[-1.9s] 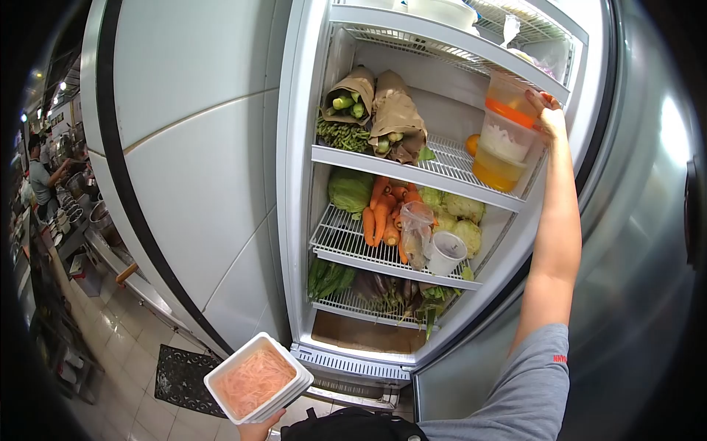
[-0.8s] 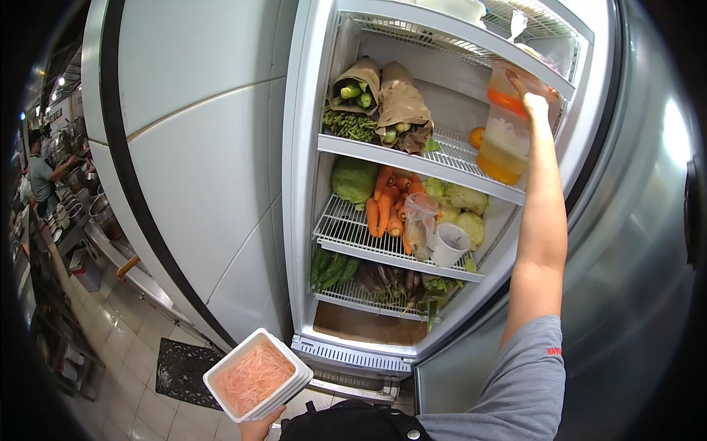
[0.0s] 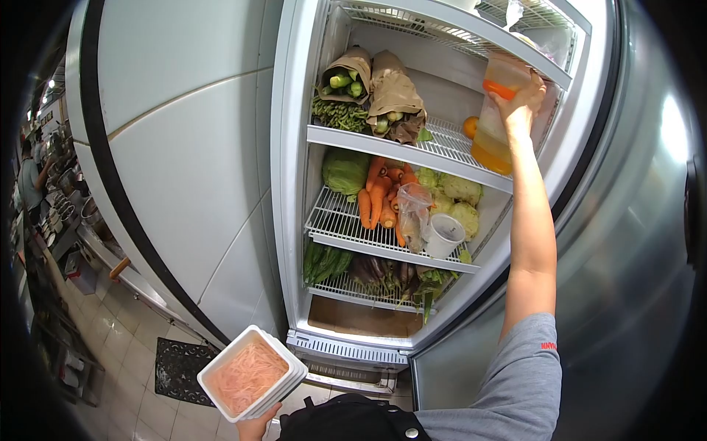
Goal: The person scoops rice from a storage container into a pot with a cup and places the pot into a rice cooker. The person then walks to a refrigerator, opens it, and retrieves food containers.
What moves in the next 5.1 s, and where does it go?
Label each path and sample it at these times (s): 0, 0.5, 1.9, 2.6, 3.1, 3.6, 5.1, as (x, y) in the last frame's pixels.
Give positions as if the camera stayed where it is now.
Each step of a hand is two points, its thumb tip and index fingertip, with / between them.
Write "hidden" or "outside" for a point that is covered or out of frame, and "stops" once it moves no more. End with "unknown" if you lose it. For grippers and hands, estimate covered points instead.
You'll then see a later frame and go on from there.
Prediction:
stack of white trays with pink shredded food: hidden hidden hidden (253, 372) (251, 375) (250, 377) (353, 359)
round lidded tub of orange sauce: (509, 77) (501, 74) (483, 72) (479, 68) (478, 67) (464, 67) (401, 295)
right hand: (491, 92)/(536, 71) (490, 91)/(511, 58) (485, 60)/(504, 58) (485, 57)/(501, 56) (492, 59)/(508, 58) (473, 62)/(488, 60) (448, 332)/(458, 295)

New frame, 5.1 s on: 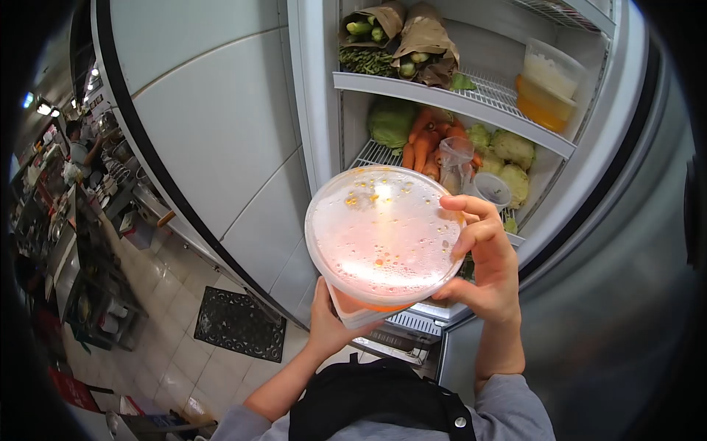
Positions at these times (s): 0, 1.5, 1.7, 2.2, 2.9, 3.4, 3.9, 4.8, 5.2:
stack of white trays with pink shredded food: (356, 313) (334, 306) (332, 303) (334, 301) (301, 352) outside outside hidden hidden
round lidded tub of orange sauce: (384, 238) (351, 228) (354, 228) (355, 224) (354, 288) (385, 432) hidden hidden hidden
stacked clear tubs of yellow liquid and white food: (548, 87) (540, 83) (536, 76) (553, 67) (633, 282) hidden hidden hidden hidden
left hand: (378, 323)/(346, 278) (358, 314)/(328, 274) (355, 312)/(326, 271) (348, 312)/(322, 263) (303, 363)/(305, 308) outside/(327, 418) outside unknown
right hand: (435, 296)/(458, 251) (536, 91)/(559, 97) (534, 85)/(560, 91) (553, 83)/(580, 90) (609, 381)/(643, 378) unknown

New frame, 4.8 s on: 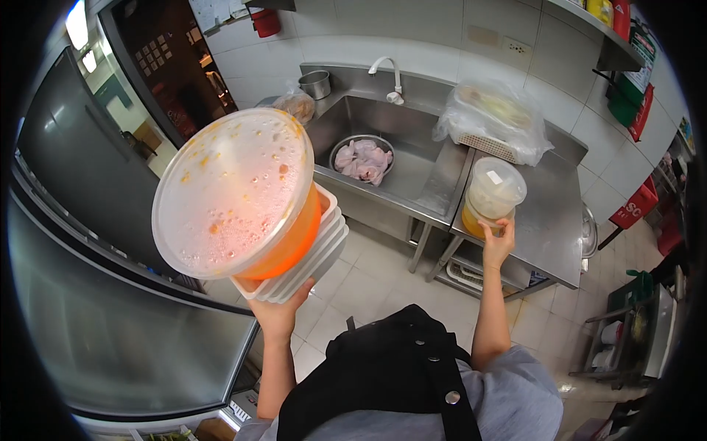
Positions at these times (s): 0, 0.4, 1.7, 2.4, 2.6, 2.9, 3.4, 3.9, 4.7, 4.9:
stack of white trays with pink shredded food: (307, 262) (319, 265) (247, 424) (200, 394) (185, 333) (178, 282) (161, 230) (149, 238) (168, 279) (186, 323)
round lidded tub of orange sauce: (241, 198) (283, 185) (189, 402) (135, 361) (128, 283) (142, 220) (160, 175) (156, 176) (156, 180) (142, 197)
glass refrigerator door: (116, 325) (116, 325) (116, 325) (116, 325) (116, 325) (116, 325) (116, 325) (84, 317) (113, 348) outside
left hand: (302, 281)/(263, 260) (326, 265)/(278, 241) (262, 411)/(224, 420) (215, 386)/(191, 401) (204, 330)/(179, 343) (196, 287)/(172, 296) (182, 245)/(154, 252) (169, 246)/(146, 260) (193, 284)/(169, 310) (212, 325)/(191, 356)
right hand: (482, 222)/(498, 225) (488, 236)/(507, 222) (230, 411)/(177, 356) (142, 351)/(128, 308) (114, 237)/(123, 230) (143, 186)/(149, 169) (173, 154)/(173, 133) (169, 156)/(171, 139) (169, 156)/(172, 141) (155, 172)/(154, 154)

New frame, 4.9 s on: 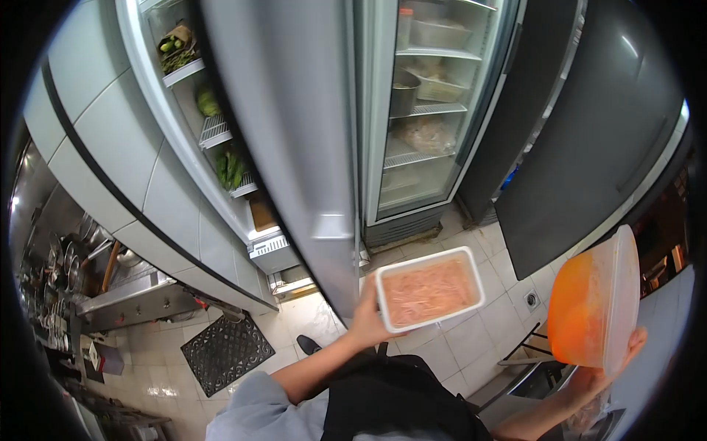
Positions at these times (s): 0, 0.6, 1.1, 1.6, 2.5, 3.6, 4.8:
stack of white trays with pink shredded food: (429, 290) (263, 341) (162, 427) outside hidden hidden hidden
round lidded tub of orange sauce: (593, 302) (341, 273) (111, 378) hidden hidden hidden hidden
glass refrigerator door: (293, 149) (264, 108) (264, 108) hidden hidden hidden hidden
left hand: (412, 327)/(389, 275) (276, 375)/(230, 346) outside/(160, 440) outside unknown
right hand: (605, 359)/(626, 333) (426, 349)/(426, 251) (108, 392)/(105, 347) unknown

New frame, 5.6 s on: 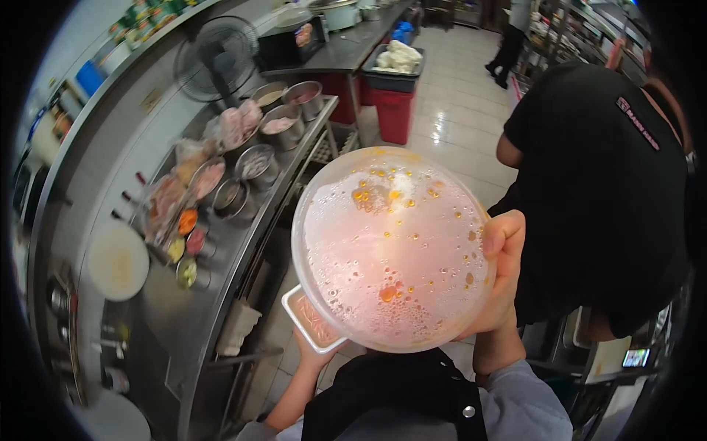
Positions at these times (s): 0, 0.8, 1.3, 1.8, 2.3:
stack of white trays with pink shredded food: (313, 322) (355, 138) (405, 79) (441, 53) (453, 35)
round lidded tub of orange sauce: (392, 250) (406, 50) (448, 31) (482, 24) (489, 12)
left hand: (354, 335)/(318, 299) (377, 154)/(359, 131) (406, 92)/(397, 78) (442, 61)/(432, 52) (454, 41)/(442, 33)
right hand: (422, 336)/(487, 246) (402, 76)/(441, 59) (440, 40)/(471, 36) (479, 31)/(498, 26) (488, 12)/(503, 15)

